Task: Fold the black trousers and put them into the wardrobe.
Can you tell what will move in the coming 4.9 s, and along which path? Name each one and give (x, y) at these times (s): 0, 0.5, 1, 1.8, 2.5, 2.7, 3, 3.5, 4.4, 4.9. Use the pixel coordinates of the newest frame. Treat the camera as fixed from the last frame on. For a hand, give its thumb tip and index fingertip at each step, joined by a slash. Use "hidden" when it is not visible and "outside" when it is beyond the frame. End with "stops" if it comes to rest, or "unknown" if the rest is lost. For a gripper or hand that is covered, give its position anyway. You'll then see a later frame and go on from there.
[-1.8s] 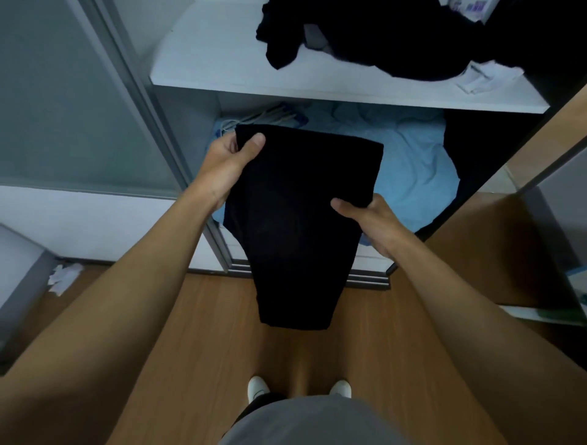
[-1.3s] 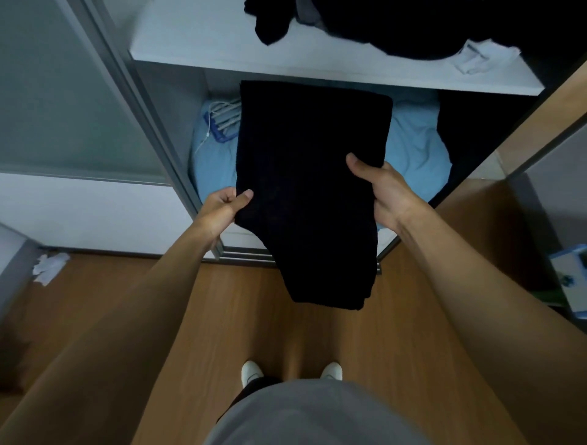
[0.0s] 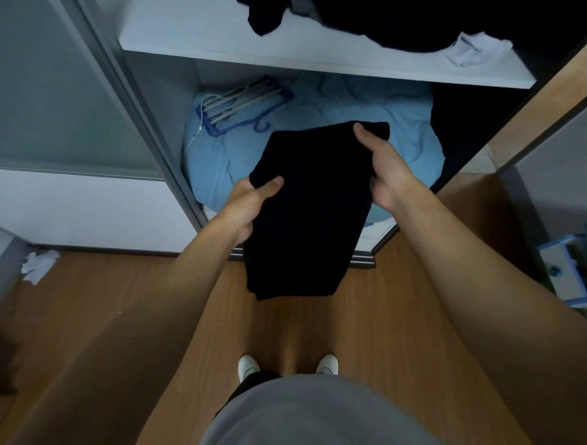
black trousers: (310, 209) (294, 221) (286, 202) (266, 202) (206, 137) (193, 80) (185, 36) (184, 17) (196, 20) outside
left hand: (282, 180)/(285, 180) (262, 175)/(268, 182) (273, 152)/(279, 158) (203, 173)/(224, 230) (159, 120)/(168, 128) (135, 65)/(147, 77) (128, 21)/(129, 37) outside outside outside
right hand: (348, 127)/(332, 139) (324, 175)/(319, 179) (332, 167)/(357, 145) (261, 179)/(286, 170) (254, 130)/(260, 155) (258, 47)/(225, 83) (225, 3)/(229, 5) (213, 8)/(230, 22) outside outside

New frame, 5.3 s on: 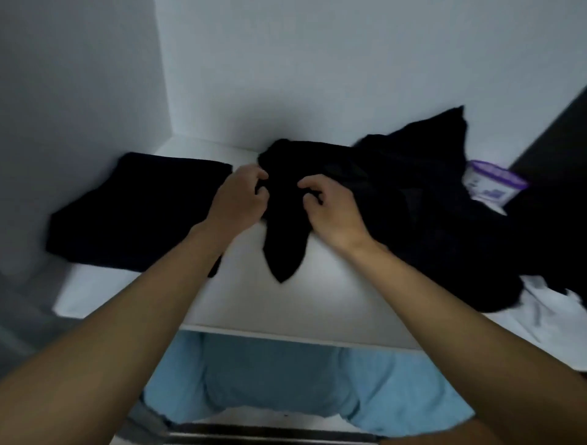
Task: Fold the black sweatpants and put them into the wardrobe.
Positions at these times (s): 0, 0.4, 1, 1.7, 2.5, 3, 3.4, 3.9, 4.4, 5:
black sweatpants with white waistband lining: (422, 193) (422, 193) (474, 211) (487, 298) outside outside outside outside outside outside
left hand: (261, 190)/(264, 177) (373, 208)/(380, 200) (441, 195)/(423, 222) (465, 369)/(499, 380) outside outside outside outside unknown
right hand: (308, 198)/(299, 187) (436, 225)/(459, 203) (479, 216)/(469, 205) (505, 251)/(462, 257) outside outside outside outside outside outside

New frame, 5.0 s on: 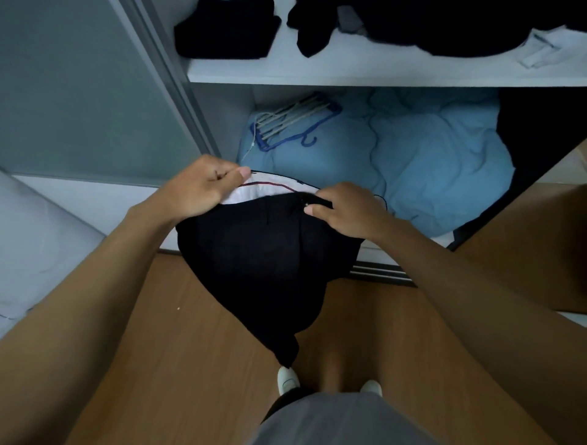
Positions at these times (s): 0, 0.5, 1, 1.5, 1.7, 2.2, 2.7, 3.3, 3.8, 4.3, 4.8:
black sweatpants with white waistband lining: (266, 252) (312, 249) (339, 254) (330, 257) (321, 253) (325, 257) (340, 254) (357, 249) (358, 242) (367, 248) (368, 262)
left hand: (247, 169)/(220, 188) (274, 203)/(261, 208) (317, 203)/(302, 205) (321, 208)/(323, 213) (310, 199)/(312, 194) (302, 210)/(327, 201) (306, 217)/(302, 221) (324, 189)/(334, 193) (341, 186)/(344, 189) (347, 211)/(354, 214) (337, 228)/(347, 232)
right hand: (306, 208)/(326, 217) (315, 201)/(322, 207) (334, 203)/(338, 186) (357, 215)/(364, 220) (349, 232)/(356, 238) (311, 266)/(333, 244) (387, 237)/(380, 223) (395, 232)/(390, 220) (391, 232)/(384, 226) (409, 223)/(399, 222) (434, 202)/(409, 209)

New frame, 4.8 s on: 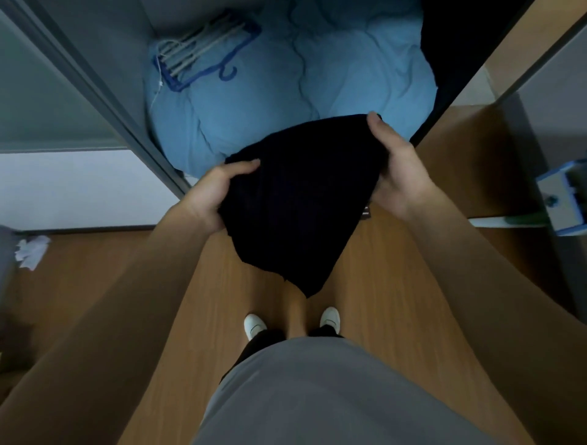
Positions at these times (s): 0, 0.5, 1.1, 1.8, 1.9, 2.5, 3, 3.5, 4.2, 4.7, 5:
black sweatpants with white waistband lining: (303, 197) (300, 208) (287, 205) (274, 198) (272, 198) (265, 191) (277, 181) (281, 162) (277, 151) (262, 154) (277, 166)
left hand: (264, 164)/(276, 167) (257, 185)/(266, 175) (245, 163)/(250, 162) (237, 144)/(244, 153) (238, 144)/(244, 154) (228, 119)/(239, 133) (229, 111)/(232, 136) (215, 84)/(229, 92) (244, 60)/(242, 28) (192, 68)/(162, 43) (232, 152)/(241, 144)
right hand: (362, 118)/(339, 132) (335, 138)/(318, 153) (326, 149)/(316, 156) (309, 145)/(295, 153) (304, 141)/(290, 149) (300, 153)/(285, 150) (313, 157)/(312, 156) (334, 122)/(328, 126) (327, 128)/(333, 111) (295, 56)/(286, 78) (310, 50)/(281, 82)

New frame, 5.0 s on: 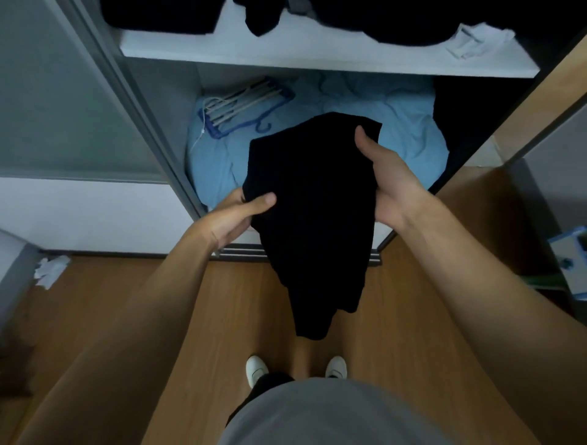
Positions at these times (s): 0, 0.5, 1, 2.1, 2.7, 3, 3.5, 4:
black sweatpants with white waistband lining: (314, 211) (278, 235) (305, 230) (294, 181) (217, 120) (196, 43) outside outside
left hand: (279, 197)/(282, 191) (267, 157)/(272, 165) (282, 242)/(284, 226) (264, 175)/(261, 153) (107, 88)/(157, 91) (111, 8)/(129, 14) outside outside
right hand: (352, 125)/(324, 145) (315, 219)/(310, 206) (321, 195)/(315, 189) (327, 197)/(284, 222) (243, 101)/(240, 111) (225, 23)/(231, 21) outside outside

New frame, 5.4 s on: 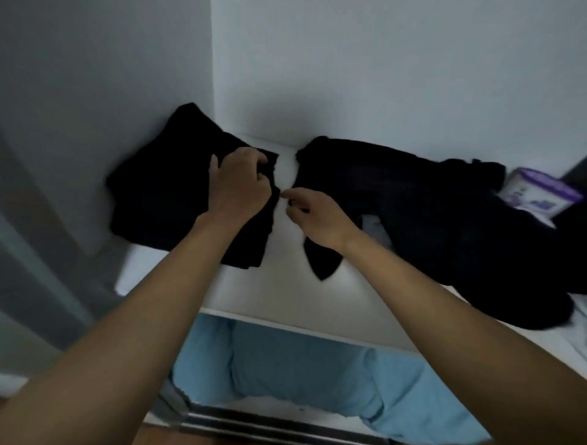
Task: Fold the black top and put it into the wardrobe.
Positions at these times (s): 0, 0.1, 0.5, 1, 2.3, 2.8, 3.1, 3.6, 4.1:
black top: (477, 248) (477, 248) (477, 248) (478, 251) (467, 345) (467, 433) outside outside outside
left hand: (258, 177)/(264, 160) (308, 187)/(313, 171) (425, 233)/(418, 184) (441, 199)/(446, 209) (434, 408)/(432, 418) (400, 375)/(415, 364) outside outside outside
right hand: (288, 208)/(282, 193) (349, 215)/(335, 206) (480, 264)/(493, 249) (491, 226)/(511, 204) (507, 283)/(471, 263) outside outside outside outside

